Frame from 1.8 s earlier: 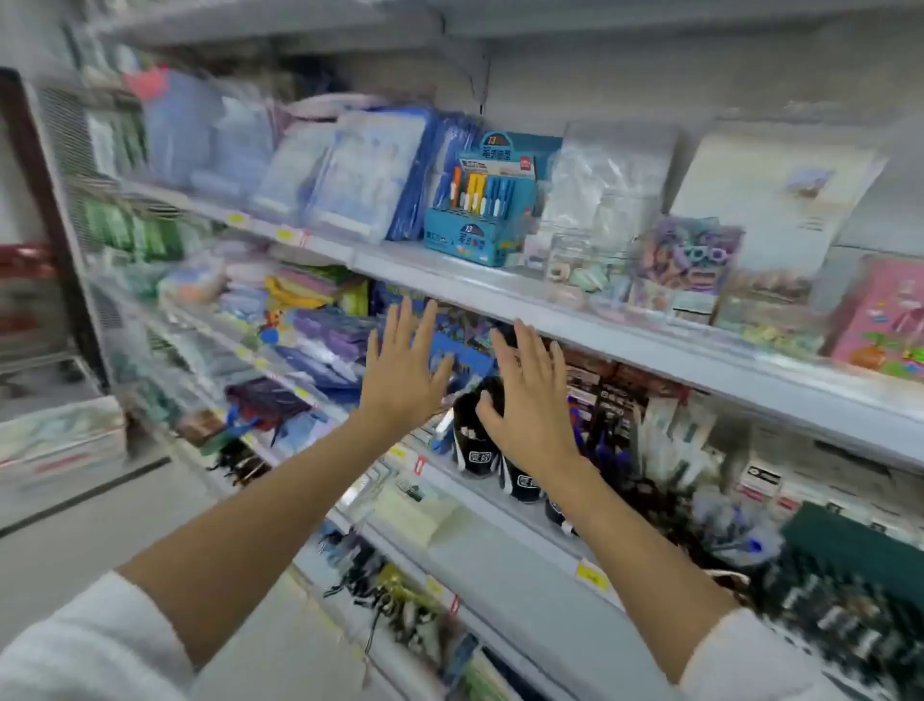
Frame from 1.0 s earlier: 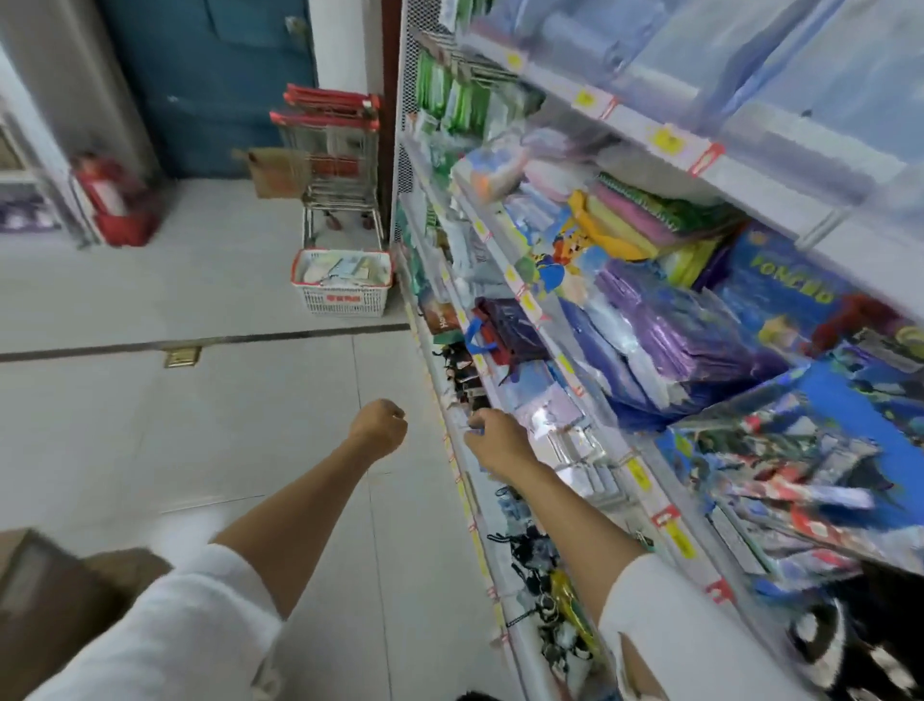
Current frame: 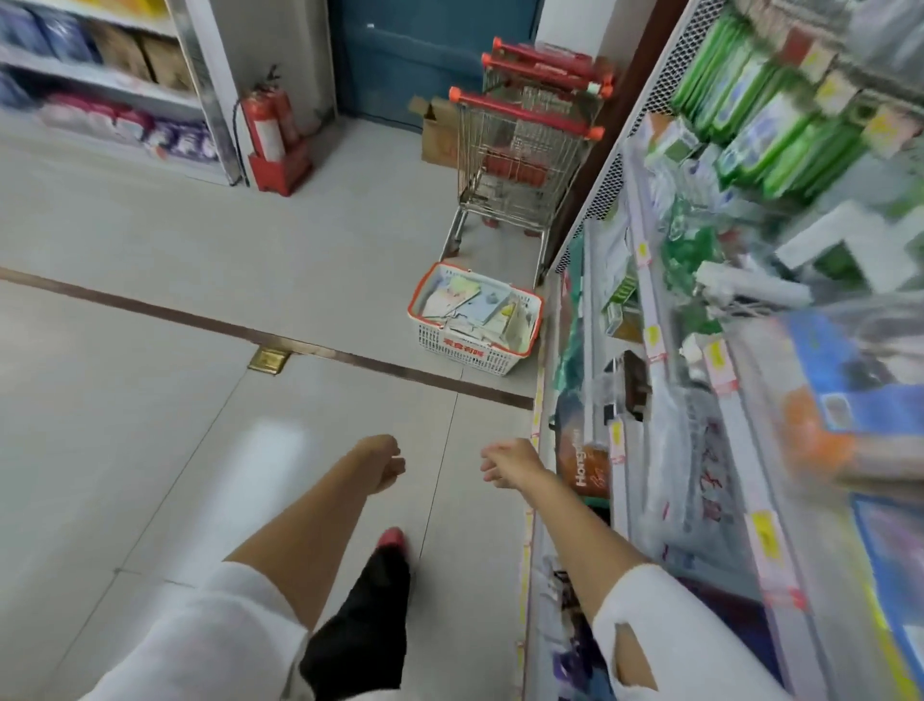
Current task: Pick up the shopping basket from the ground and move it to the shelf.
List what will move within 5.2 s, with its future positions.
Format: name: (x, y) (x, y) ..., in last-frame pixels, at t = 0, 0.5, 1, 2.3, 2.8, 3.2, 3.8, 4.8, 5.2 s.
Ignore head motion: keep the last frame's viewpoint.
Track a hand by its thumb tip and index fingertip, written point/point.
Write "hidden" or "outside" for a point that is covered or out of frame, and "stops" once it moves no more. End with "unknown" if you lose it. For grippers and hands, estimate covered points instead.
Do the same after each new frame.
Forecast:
white shopping basket with orange handles: (475, 318) (475, 318) (475, 318) (478, 301) (478, 299) (474, 307) (456, 352) (435, 443) (425, 529)
left hand: (394, 457)/(401, 461) (448, 281)/(453, 284) (463, 250)/(469, 245) (441, 278)/(433, 286) (464, 284)/(462, 288) (457, 294)/(455, 307) (436, 335)/(433, 351) (404, 425)/(405, 432) (394, 507)/(393, 517)
right hand: (488, 460)/(481, 463) (526, 292)/(520, 296) (533, 267)/(527, 269) (520, 302)/(526, 303) (504, 298)/(508, 298) (506, 302)/(511, 302) (491, 339)/(496, 344) (477, 439)/(478, 445) (473, 521)/(473, 527)

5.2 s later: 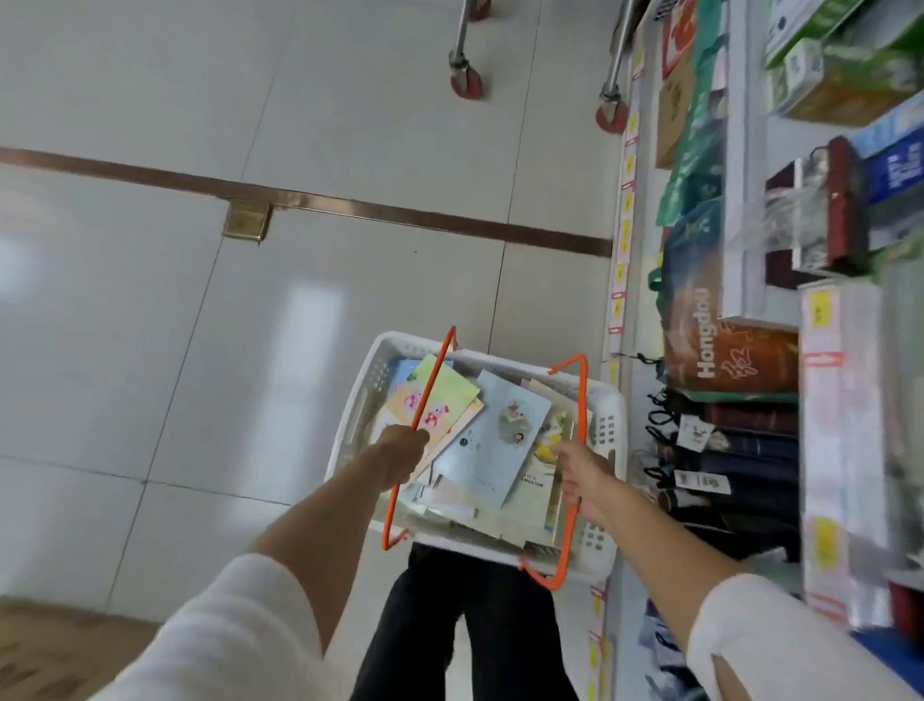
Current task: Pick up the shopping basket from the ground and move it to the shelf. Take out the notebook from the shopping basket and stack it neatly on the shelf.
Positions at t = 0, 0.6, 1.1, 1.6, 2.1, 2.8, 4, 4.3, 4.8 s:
white shopping basket with orange handles: (476, 455) (475, 599) outside outside outside outside outside outside outside
left hand: (425, 436)/(427, 446) (405, 661)/(404, 661) outside outside outside outside outside outside outside
right hand: (548, 448)/(548, 455) (553, 675)/(547, 660) outside outside outside outside outside outside outside

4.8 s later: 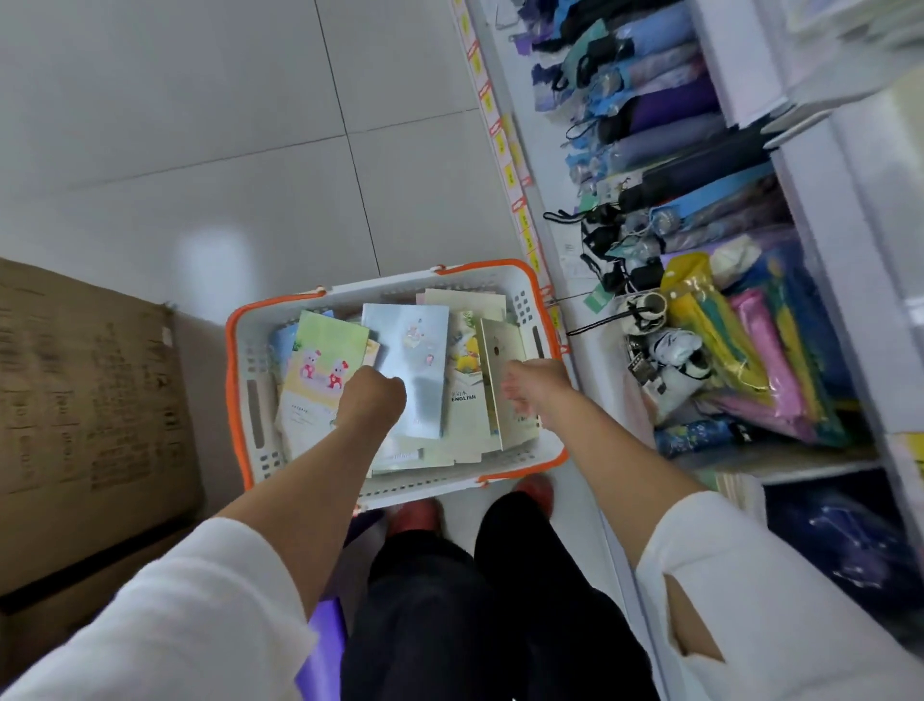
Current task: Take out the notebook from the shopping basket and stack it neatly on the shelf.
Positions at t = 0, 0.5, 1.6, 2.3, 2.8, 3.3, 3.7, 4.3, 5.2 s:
light blue notebook: (407, 367) (407, 367) (407, 367) (445, 347) (423, 378) (645, 527) outside outside outside
green notebook with pink cartoon bears: (321, 373) (321, 373) (319, 398) (328, 383) hidden hidden hidden hidden hidden
left hand: (385, 388)/(379, 391) (394, 337)/(386, 339) (320, 366)/(316, 356) (330, 367)/(318, 357) (411, 351)/(405, 356) (643, 473)/(634, 433) outside outside outside
right hand: (507, 372)/(506, 379) (500, 356)/(497, 355) (451, 403)/(463, 391) (483, 380)/(495, 350) (460, 394)/(475, 381) (716, 558)/(754, 554) outside outside outside

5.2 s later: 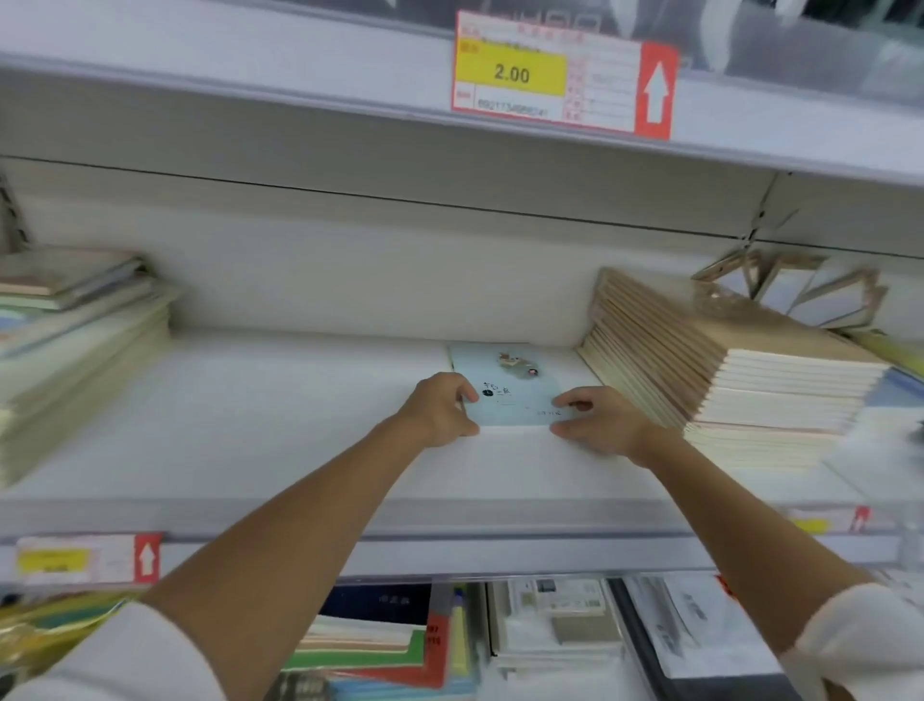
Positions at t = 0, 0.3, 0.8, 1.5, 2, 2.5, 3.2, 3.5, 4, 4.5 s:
white English notebook with colorful animals: outside outside outside outside outside outside hidden hidden outside (330, 588)
left hand: (473, 431)/(473, 403) (468, 420)/(473, 393) (449, 412)/(449, 394) outside unknown
right hand: (551, 428)/(553, 406) (560, 423)/(559, 409) (554, 413)/(548, 400) outside outside outside unknown

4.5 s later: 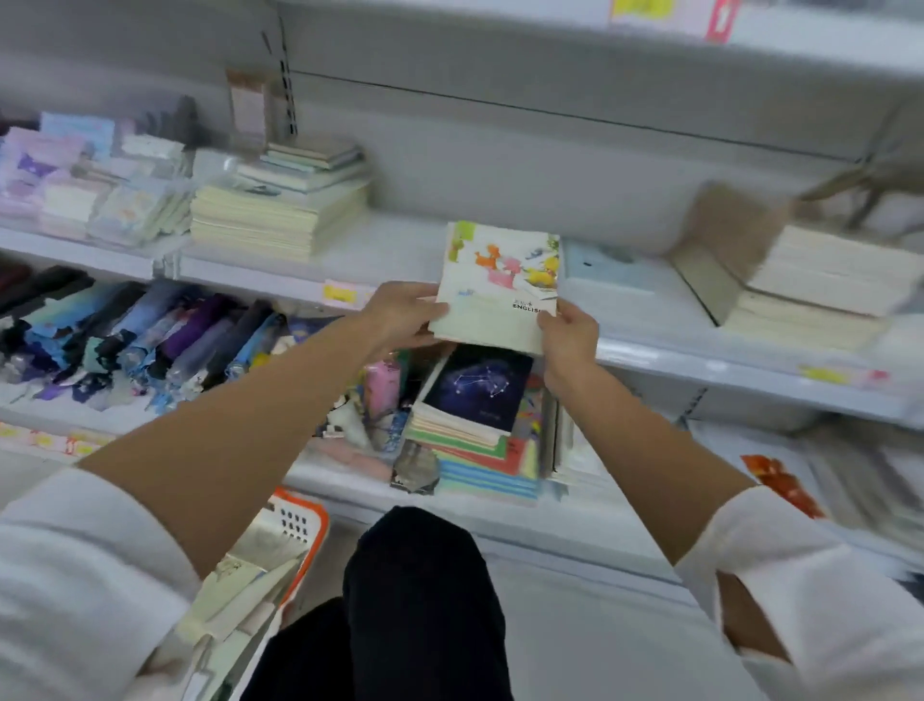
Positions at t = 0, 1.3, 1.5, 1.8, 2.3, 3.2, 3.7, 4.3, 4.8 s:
white English notebook with colorful animals: (498, 286) (610, 263) (608, 260) (605, 257) (606, 255) (575, 269) stops
cream notebook with small illustration: (194, 570) (194, 570) (194, 570) (194, 570) (194, 570) (194, 570) (194, 570) (184, 567) (215, 557)
left hand: (446, 309)/(448, 295) (578, 287)/(563, 269) (578, 287)/(568, 271) (574, 285)/(564, 269) (567, 284)/(564, 268) (217, 408)/(200, 412) (32, 661)/(33, 658) (145, 604)/(153, 600) (200, 561)/(190, 568)
right hand: (542, 323)/(532, 302) (613, 298)/(625, 279) (620, 300)/(630, 282) (636, 301)/(637, 284) (638, 299)/(644, 286) (279, 390)/(278, 401) (224, 526)/(221, 531) (247, 555)/(243, 555) (236, 561)/(220, 573)

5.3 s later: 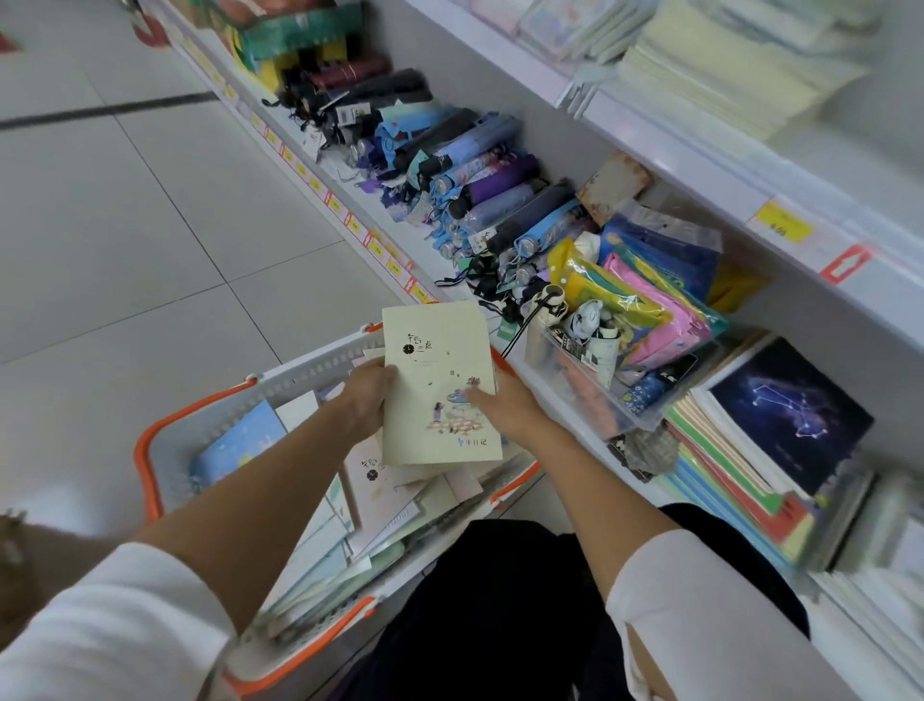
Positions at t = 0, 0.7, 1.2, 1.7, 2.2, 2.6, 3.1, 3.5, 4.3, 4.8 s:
cream notebook with small illustration: (440, 383) (726, 281) outside outside outside outside outside outside outside outside
left hand: (391, 380)/(411, 366) (691, 293)/(692, 266) outside outside outside outside outside outside outside (495, 311)/(482, 322)
right hand: (465, 391)/(471, 367) (831, 331)/(825, 274) outside outside outside outside outside outside outside (580, 331)/(574, 336)

